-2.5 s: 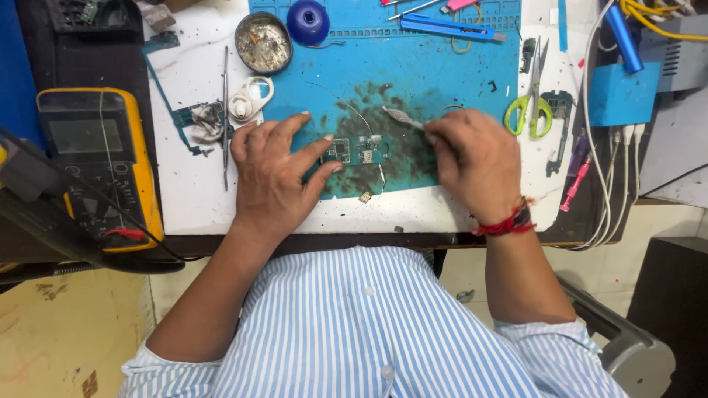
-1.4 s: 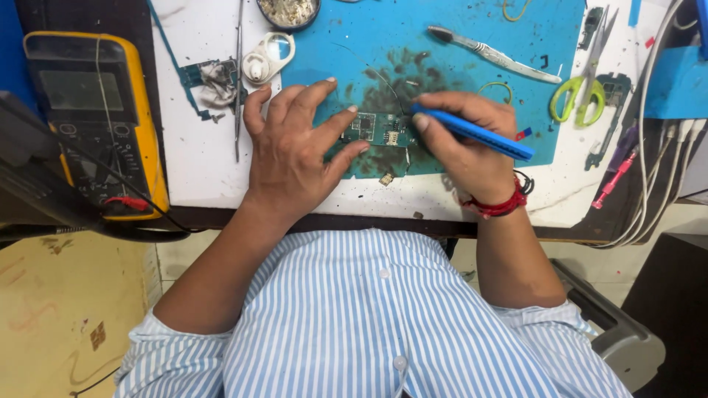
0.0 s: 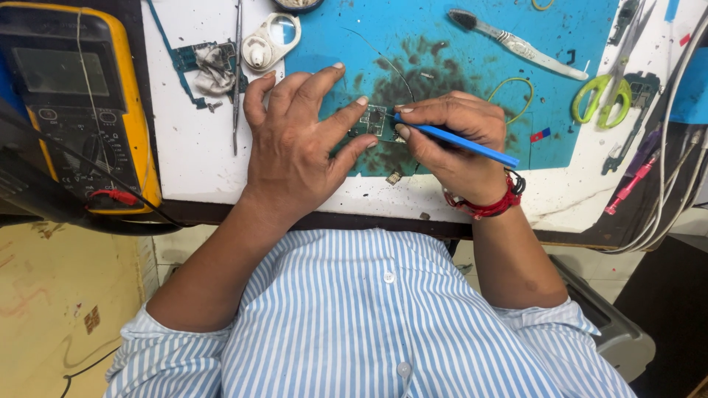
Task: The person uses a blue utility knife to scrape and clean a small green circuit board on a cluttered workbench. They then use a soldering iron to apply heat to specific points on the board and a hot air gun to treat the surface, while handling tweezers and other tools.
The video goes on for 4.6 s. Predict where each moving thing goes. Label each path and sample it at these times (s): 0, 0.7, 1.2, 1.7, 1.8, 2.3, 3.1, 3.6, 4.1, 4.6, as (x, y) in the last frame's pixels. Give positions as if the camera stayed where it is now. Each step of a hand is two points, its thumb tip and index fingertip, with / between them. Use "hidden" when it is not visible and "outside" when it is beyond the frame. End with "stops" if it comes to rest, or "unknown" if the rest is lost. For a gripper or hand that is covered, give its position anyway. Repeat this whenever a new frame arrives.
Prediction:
blue utility knife: (451, 138) (451, 139) (450, 138) (450, 137) (449, 137) (450, 136) (450, 137) (470, 135) (488, 186) (454, 194)
left hand: (375, 146)/(360, 106) (375, 146)/(360, 105) (375, 147)/(359, 106) (375, 146)/(360, 105) (375, 144)/(359, 104) (375, 146)/(359, 105) (376, 145)/(360, 104) (367, 148)/(354, 103) (403, 201)/(386, 159) (352, 174)/(330, 185)
right hand: (400, 131)/(404, 117) (399, 127)/(401, 113) (397, 128)/(400, 115) (400, 128)/(404, 113) (401, 127)/(403, 114) (401, 126)/(404, 112) (401, 127)/(403, 114) (419, 120)/(423, 103) (445, 184)/(440, 160) (419, 165)/(429, 136)

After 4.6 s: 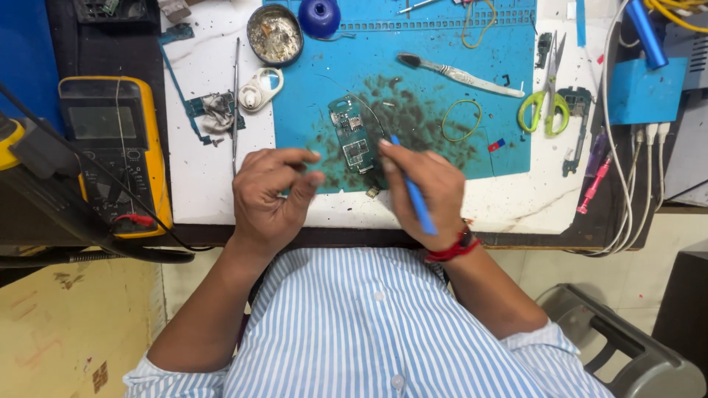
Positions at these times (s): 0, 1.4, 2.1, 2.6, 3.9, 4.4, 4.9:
blue utility knife: (412, 186) (386, 167) (390, 167) (387, 163) stops
left hand: (325, 177)/(309, 190) (332, 151)/(312, 105) stops
right hand: (381, 165)/(385, 140) (358, 152)/(361, 142) (361, 152)/(362, 144) (360, 151)/(361, 140) stops

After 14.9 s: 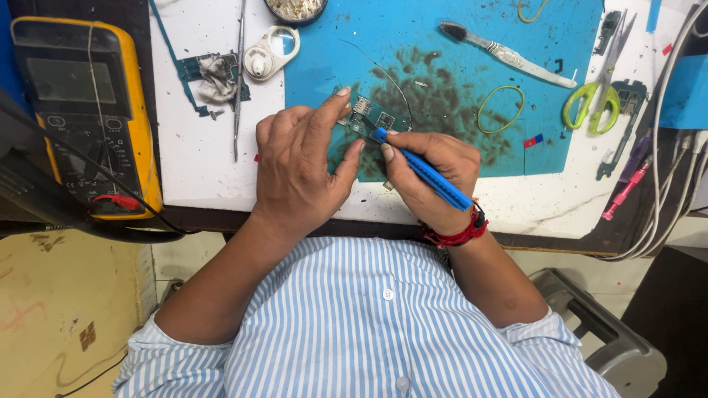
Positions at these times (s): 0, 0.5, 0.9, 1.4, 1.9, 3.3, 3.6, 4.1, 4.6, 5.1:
blue utility knife: (418, 165) (416, 163) (419, 163) (420, 164) (418, 165) (419, 167) (427, 161) (472, 158) (467, 175) (426, 174)
right hand: (388, 147)/(390, 134) (386, 148)/(388, 132) (390, 145)/(394, 131) (391, 145)/(394, 131) (390, 147)/(393, 133) (390, 148)/(393, 135) (398, 143)/(405, 125) (442, 131)/(447, 120) (445, 139)/(453, 127) (386, 143)/(387, 134)

